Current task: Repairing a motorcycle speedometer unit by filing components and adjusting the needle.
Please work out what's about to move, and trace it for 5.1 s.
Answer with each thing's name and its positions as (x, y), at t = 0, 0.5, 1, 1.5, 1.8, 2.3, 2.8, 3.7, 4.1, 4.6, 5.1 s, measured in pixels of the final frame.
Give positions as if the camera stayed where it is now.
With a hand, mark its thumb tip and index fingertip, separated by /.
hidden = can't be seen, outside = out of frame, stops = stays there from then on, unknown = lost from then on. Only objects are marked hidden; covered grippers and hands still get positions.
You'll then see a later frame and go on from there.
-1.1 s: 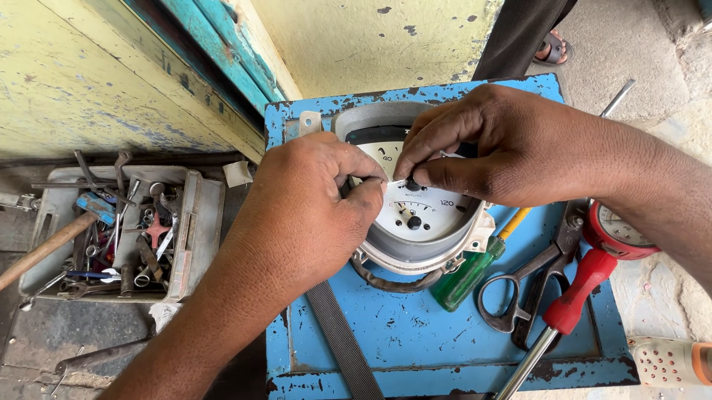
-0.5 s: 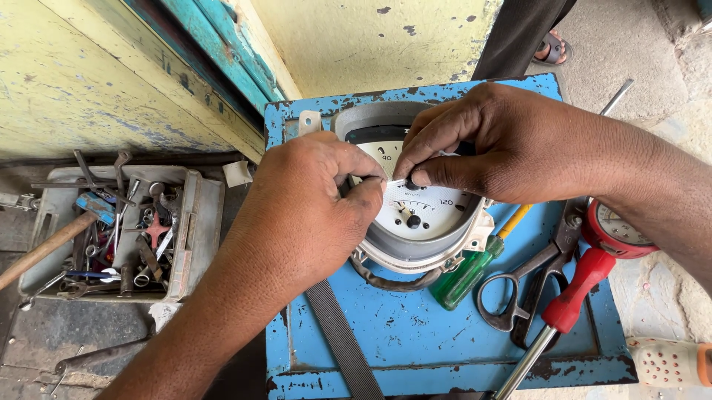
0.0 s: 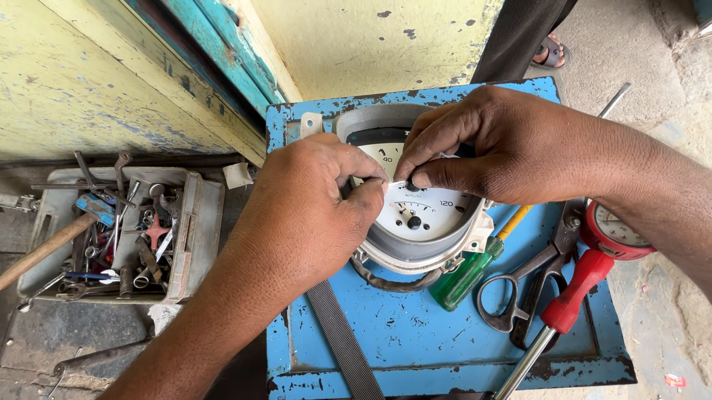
TVS speedometer unit with white dial: (409, 192) (409, 192) (409, 192) (409, 192) (409, 192) (409, 192) (409, 192) (394, 195) (397, 189) (385, 194) (402, 224)
white speedometer needle with black hub: (404, 183) (406, 185) (406, 184) (403, 184) (398, 183) (396, 185) (395, 187) (403, 196) (407, 189) (404, 201) (419, 245)
left hand: (383, 190)/(378, 181) (383, 191)/(378, 182) (382, 191)/(376, 182) (382, 190)/(380, 182) (371, 186)/(378, 178) (370, 182)/(377, 171) (380, 190)/(382, 183) (345, 154)/(337, 106) (351, 128)/(312, 94) (340, 147)/(322, 111) (350, 199)/(301, 117)
right hand: (416, 189)/(393, 186) (413, 190)/(394, 186) (415, 186)/(393, 184) (412, 190)/(393, 180) (406, 186)/(396, 179) (403, 189)/(394, 180) (404, 191)/(393, 180) (403, 196)/(386, 179) (404, 190)/(393, 178) (402, 215)/(389, 194) (411, 268)/(410, 246)

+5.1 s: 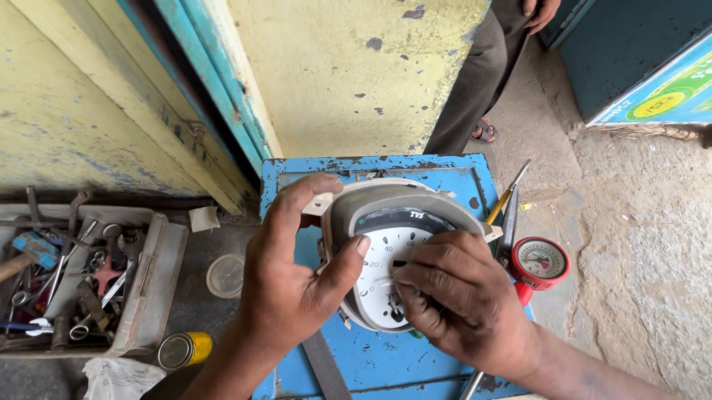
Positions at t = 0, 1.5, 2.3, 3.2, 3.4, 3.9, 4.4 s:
TVS speedometer unit with white dial: (398, 258) (352, 273) (359, 271) (355, 294) stops
white speedometer needle with black hub: (390, 282) (364, 309) (368, 295) stops
left hand: (359, 240)/(328, 182) (343, 298)/(329, 282) (299, 250)/(294, 242) (335, 336)/(323, 324) (334, 340)/(318, 332) (337, 336)/(321, 327) (335, 340)/(321, 324)
right hand: (399, 293)/(401, 275) (360, 292)/(356, 272) (425, 324)/(436, 194) (390, 360)/(445, 252) (391, 364)/(440, 263) (389, 366)/(430, 266) (388, 365)/(427, 267)

